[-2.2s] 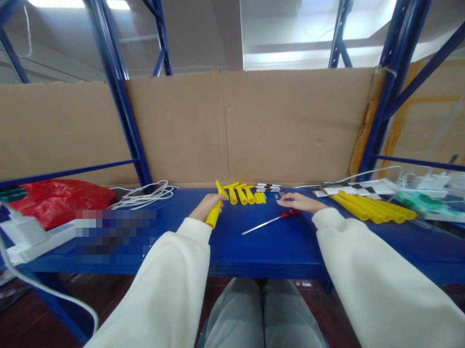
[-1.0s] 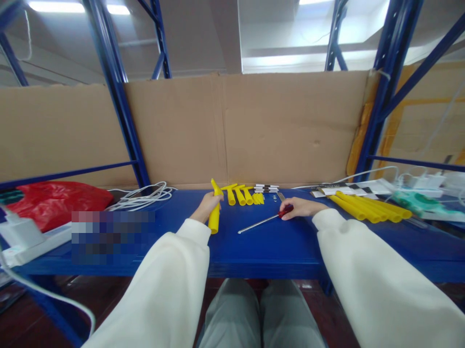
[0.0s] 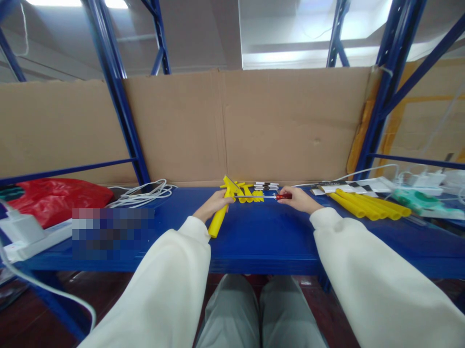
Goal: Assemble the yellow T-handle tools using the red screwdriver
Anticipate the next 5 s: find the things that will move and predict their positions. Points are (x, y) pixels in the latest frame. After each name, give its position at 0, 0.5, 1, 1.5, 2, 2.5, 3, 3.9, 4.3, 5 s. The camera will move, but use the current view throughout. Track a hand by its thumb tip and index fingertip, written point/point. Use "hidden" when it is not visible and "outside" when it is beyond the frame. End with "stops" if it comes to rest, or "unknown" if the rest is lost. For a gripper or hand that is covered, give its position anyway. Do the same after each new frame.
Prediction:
left hand: (234, 202)/(236, 198) (232, 205)/(236, 201) (233, 206)/(238, 202) (233, 206)/(238, 202) (234, 208)/(238, 204) (234, 209)/(239, 206) stops

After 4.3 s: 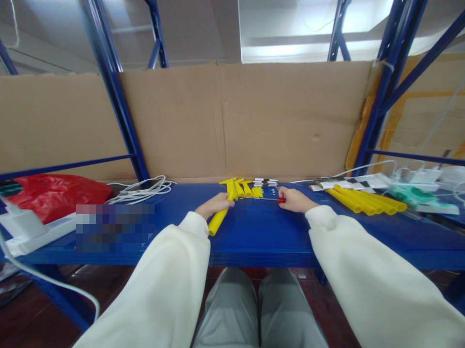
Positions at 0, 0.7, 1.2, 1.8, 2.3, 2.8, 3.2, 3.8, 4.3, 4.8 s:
yellow T-handle tool: (222, 211) (222, 210) (221, 210) (221, 211) (221, 211) (221, 211) (221, 211) (232, 210) stops
left hand: (232, 206)/(238, 203) (231, 206)/(235, 204) (231, 206)/(235, 204) (231, 207)/(235, 204) (230, 207)/(235, 204) (230, 206)/(235, 204) (232, 204)/(238, 201) (243, 204)/(247, 202) (248, 206)/(249, 203) (248, 206)/(250, 204)
right hand: (282, 203)/(278, 199) (280, 202)/(279, 202) (280, 201)/(278, 200) (280, 202)/(279, 201) (280, 202)/(279, 201) (282, 202)/(279, 202) (281, 205)/(278, 205) (260, 197)/(259, 197) stops

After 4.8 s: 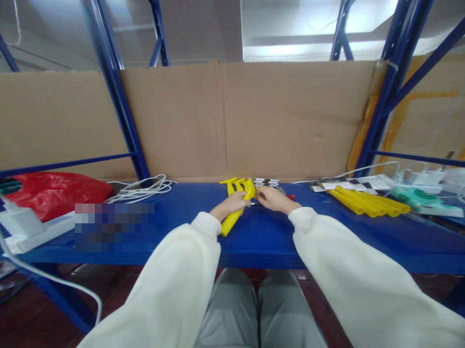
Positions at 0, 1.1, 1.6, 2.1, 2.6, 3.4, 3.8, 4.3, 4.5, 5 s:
yellow T-handle tool: (236, 212) (236, 212) (237, 212) (262, 197) (250, 193) (229, 196) (229, 195) (222, 189) (218, 191) (215, 195)
red-handled screwdriver: (271, 201) (271, 201) (271, 201) (271, 201) (271, 201) (271, 201) (271, 201) (266, 202) (266, 202) (267, 191)
left hand: (249, 206)/(250, 204) (248, 206)/(248, 204) (249, 206)/(249, 203) (273, 187)/(268, 189) (255, 182)/(257, 182) (243, 193)/(250, 183) (241, 193)/(249, 188) (227, 173)/(224, 164) (223, 175)/(219, 167) (220, 181)/(217, 175)
right hand: (258, 196)/(257, 199) (278, 192)/(276, 193) (278, 193)/(276, 193) (279, 193)/(276, 195) (277, 193)/(269, 195) (275, 194)/(265, 197) (274, 191)/(267, 196) (277, 205)/(275, 205) (278, 205)/(277, 203) (278, 195)/(278, 193)

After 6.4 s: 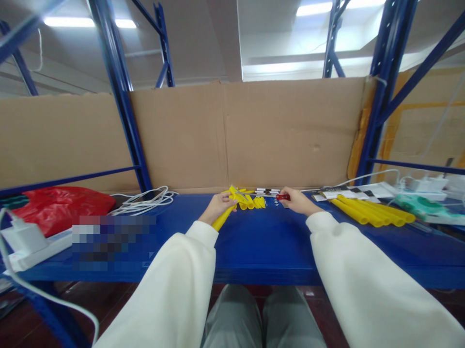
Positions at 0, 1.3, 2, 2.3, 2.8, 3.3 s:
left hand: (241, 200)/(237, 194) (236, 206)/(236, 200) stops
right hand: (281, 200)/(279, 197) (279, 203)/(278, 203) (281, 207)/(279, 205) (280, 208)/(279, 210) stops

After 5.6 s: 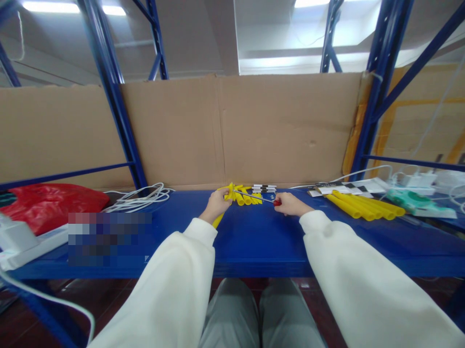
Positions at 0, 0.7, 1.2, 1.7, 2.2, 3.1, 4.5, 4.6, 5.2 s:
yellow T-handle tool: (222, 209) (222, 208) (222, 209) (223, 209) (232, 205) (234, 205) (236, 207) (242, 207) (257, 205)
red-handled screwdriver: (264, 200) (265, 198) (267, 198) (262, 209) (262, 213) stops
left hand: (231, 199)/(232, 191) (230, 199)/(232, 189) (231, 199)/(233, 190) (233, 198)/(235, 188) (243, 202)/(249, 193) (244, 202)/(253, 192) (247, 195)/(251, 185) (253, 193)/(255, 184) (263, 194)/(263, 192)
right hand: (277, 208)/(274, 208) (276, 205)/(274, 206) (281, 205)/(279, 203) (273, 214)/(273, 211) (259, 205)/(258, 205) (257, 197)/(255, 201) (279, 198)/(276, 201) stops

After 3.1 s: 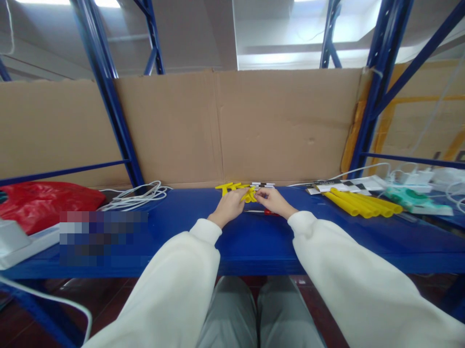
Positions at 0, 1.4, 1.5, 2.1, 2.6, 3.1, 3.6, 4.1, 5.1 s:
yellow T-handle tool: (232, 203) (234, 205) (240, 205) (255, 203) (229, 187) (231, 195) (231, 194) (231, 201) (233, 201)
thin metal blade: hidden hidden hidden hidden hidden hidden hidden (266, 198) (281, 188)
left hand: (242, 199)/(251, 190) (246, 193)/(249, 183) (252, 190)/(253, 182) (261, 192)/(262, 190) (237, 181)/(240, 168) (237, 192)/(246, 179) (236, 192)/(245, 178) (242, 197)/(255, 191) (244, 199)/(257, 197)
right hand: (255, 194)/(253, 199) (277, 196)/(275, 199) (277, 196)/(275, 198) (278, 196)/(274, 198) (279, 198)/(270, 199) (279, 199)/(271, 200) (280, 200)/(270, 200) (274, 200)/(262, 201) (281, 189)/(279, 194)

